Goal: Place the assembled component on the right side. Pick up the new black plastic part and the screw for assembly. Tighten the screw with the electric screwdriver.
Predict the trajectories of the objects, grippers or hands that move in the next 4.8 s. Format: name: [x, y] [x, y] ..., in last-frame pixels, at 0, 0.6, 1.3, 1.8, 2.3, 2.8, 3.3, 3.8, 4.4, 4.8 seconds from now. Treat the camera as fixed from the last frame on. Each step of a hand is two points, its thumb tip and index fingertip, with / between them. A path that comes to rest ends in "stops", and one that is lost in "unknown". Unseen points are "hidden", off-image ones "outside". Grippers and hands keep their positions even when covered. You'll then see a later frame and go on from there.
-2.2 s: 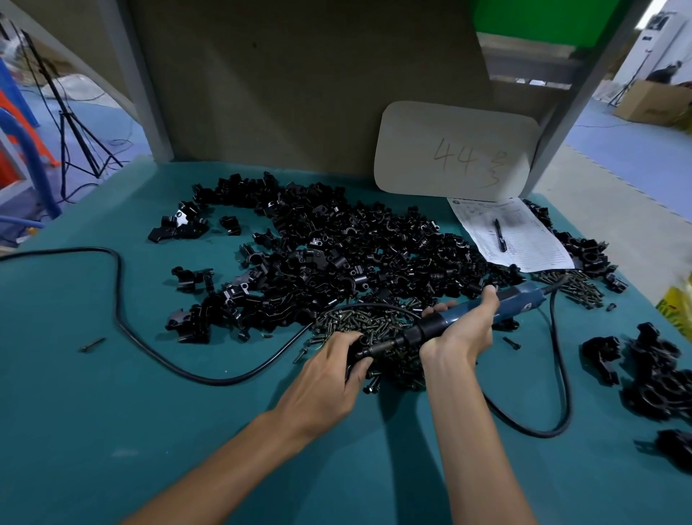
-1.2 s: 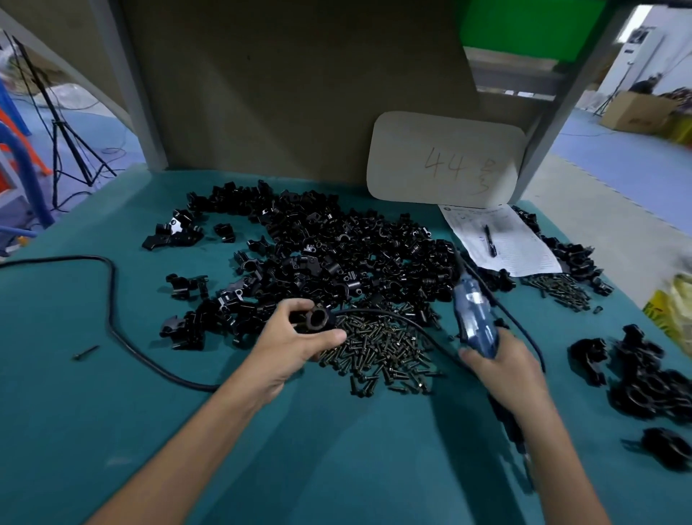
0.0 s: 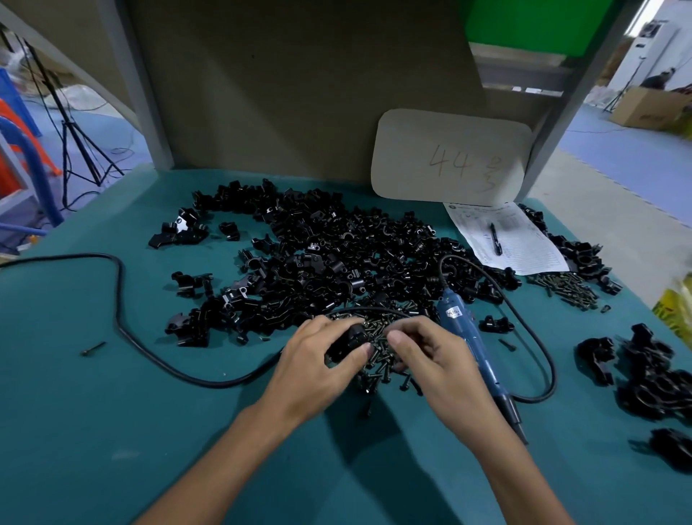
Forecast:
blue electric screwdriver: [476, 352] [476, 352] [476, 352] [476, 352] [496, 336] [469, 326] [460, 306] [451, 305] [451, 311] [453, 316]
black plastic clamp: [347, 343] [354, 342] [348, 337] [360, 344] [345, 357] [348, 362] [348, 367] [349, 375] stops
left hand: [366, 345]/[362, 320] [373, 346]/[367, 315] [374, 343]/[376, 318] [379, 351]/[378, 320] [361, 355]/[348, 346] [364, 359]/[350, 356] [359, 365]/[342, 367] [376, 382]/[344, 370] [362, 377]/[336, 380] [362, 376]/[336, 379]
right hand: [390, 334]/[383, 336] [379, 332]/[374, 336] [377, 331]/[378, 333] [379, 325]/[398, 356] [465, 332]/[483, 337] [463, 282]/[468, 296] [464, 264]/[466, 278] [459, 265]/[455, 280] [450, 277]/[456, 288] [450, 283]/[457, 294]

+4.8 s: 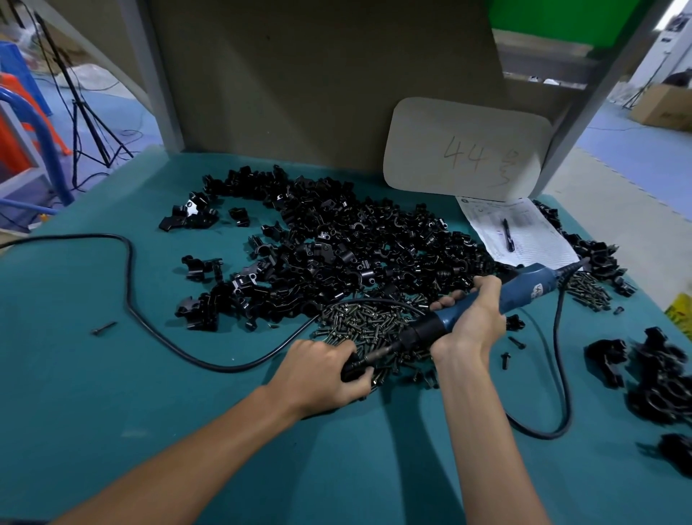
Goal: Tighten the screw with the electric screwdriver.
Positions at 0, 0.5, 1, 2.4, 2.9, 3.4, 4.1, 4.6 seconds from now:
blue electric screwdriver: [465, 311] [454, 297] [455, 305] [459, 317] [463, 313] [464, 311] [463, 311] [455, 303]
right hand: [464, 278]/[470, 289] [449, 273]/[491, 278] [448, 275]/[508, 277] [472, 282]/[479, 289] [482, 271]/[481, 281] [473, 275]/[479, 283] [472, 275]/[480, 284] [458, 272]/[498, 281]

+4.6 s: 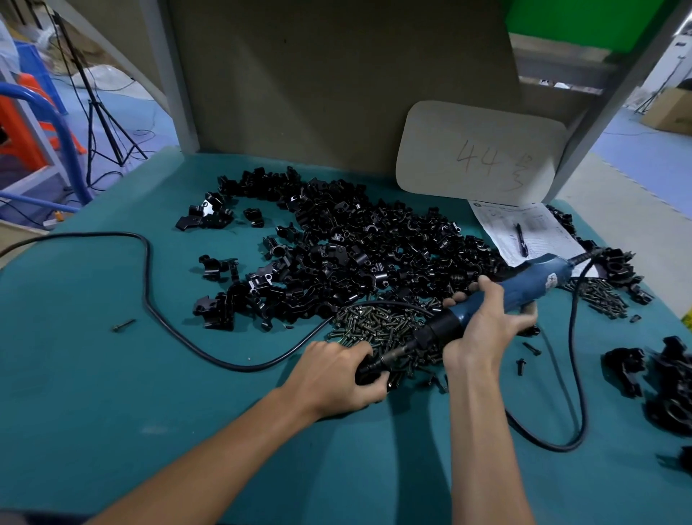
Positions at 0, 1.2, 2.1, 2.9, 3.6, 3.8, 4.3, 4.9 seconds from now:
left hand: [387, 371]/[361, 371] [386, 372]/[362, 371] [386, 370]/[363, 370] [385, 371]/[360, 371] [386, 372]/[362, 371] [395, 372]/[361, 369] [400, 381]/[368, 365] [395, 374]/[367, 366]
right hand: [475, 277]/[515, 286] [487, 282]/[491, 292] [484, 268]/[500, 283] [489, 276]/[498, 283] [495, 279]/[504, 287] [502, 278]/[510, 283] [487, 280]/[528, 293] [488, 276]/[520, 293]

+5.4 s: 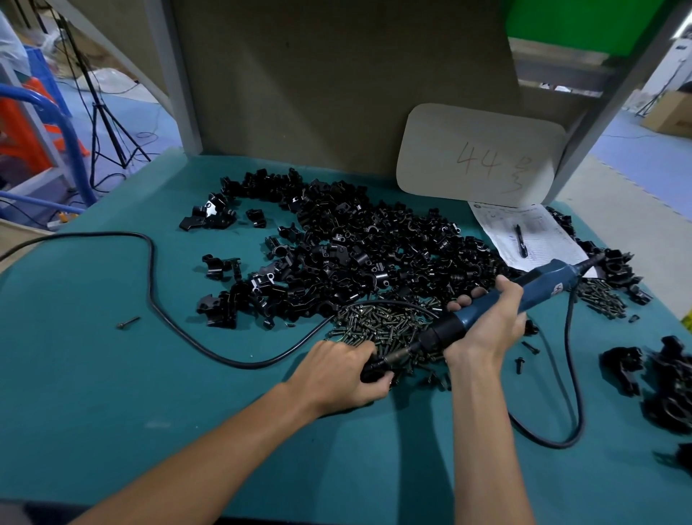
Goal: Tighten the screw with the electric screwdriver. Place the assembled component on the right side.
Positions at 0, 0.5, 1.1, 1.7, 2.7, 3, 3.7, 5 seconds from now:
blue electric screwdriver: [478, 310] [478, 310] [477, 309] [476, 310] [486, 311] [510, 327] [521, 372] [521, 372]
black plastic clamp: [373, 369] [373, 370] [372, 369] [372, 370] [372, 367] [373, 360] [378, 356] [381, 361]
left hand: [388, 371]/[364, 366] [389, 374]/[362, 368] [389, 372]/[363, 367] [393, 371]/[363, 365] [384, 367]/[365, 363] [388, 362]/[368, 359] [391, 361]/[371, 351] [386, 361]/[374, 352]
right hand: [490, 278]/[496, 285] [492, 279]/[497, 285] [491, 273]/[501, 285] [493, 270]/[518, 282] [511, 274]/[511, 287] [489, 302]/[507, 295] [398, 350]/[391, 339] [398, 345]/[401, 370]

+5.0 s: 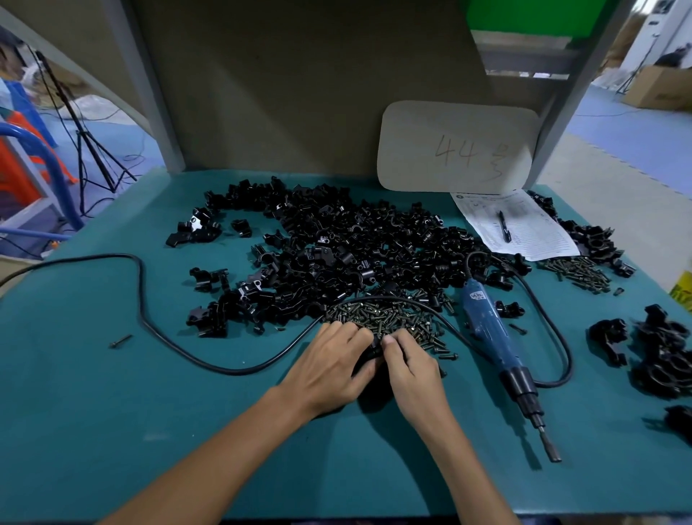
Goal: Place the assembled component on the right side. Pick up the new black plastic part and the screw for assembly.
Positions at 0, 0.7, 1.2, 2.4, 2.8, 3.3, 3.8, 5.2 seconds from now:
blue electric screwdriver: [505, 353] [505, 353] [505, 353] [505, 353] [505, 353] [505, 353] [505, 353] [528, 309]
small dark screw: hidden [400, 335] [382, 342] [388, 339] [381, 340] hidden hidden hidden
right hand: [385, 338]/[389, 362] [404, 334]/[395, 337] [387, 343]/[380, 344] [394, 340]/[387, 343] [387, 344]/[379, 340] [384, 343]/[383, 350] [389, 344]/[389, 363] [522, 279]/[512, 284]

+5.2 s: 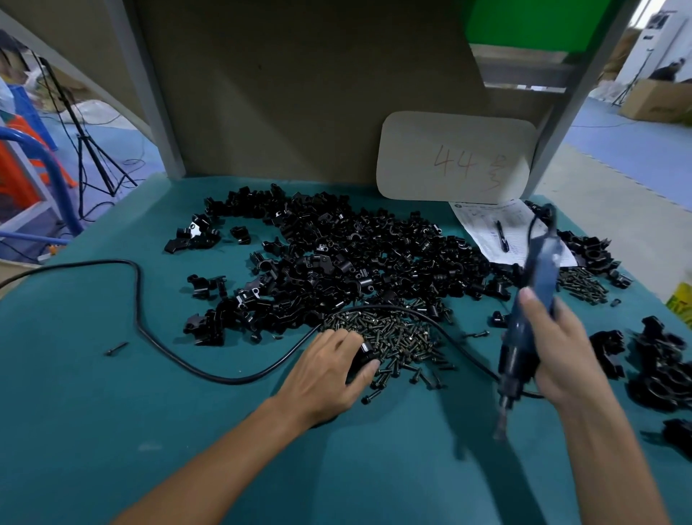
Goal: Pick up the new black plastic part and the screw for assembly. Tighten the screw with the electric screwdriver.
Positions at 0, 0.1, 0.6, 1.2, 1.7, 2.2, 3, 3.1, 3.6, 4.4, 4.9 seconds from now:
blue electric screwdriver: [526, 320] [532, 312] [478, 309] [468, 307] [461, 301] [457, 307] [455, 314] [454, 311] [450, 301] [451, 310] [449, 306]
right hand: [520, 291]/[510, 295] [550, 266]/[524, 277] [492, 271]/[493, 285] [488, 270]/[473, 281] [490, 271]/[464, 274] [474, 269]/[474, 284] [470, 282]/[474, 294] [470, 281]/[474, 292] [451, 276]/[495, 281] [470, 281]/[472, 289] [467, 271]/[484, 286]

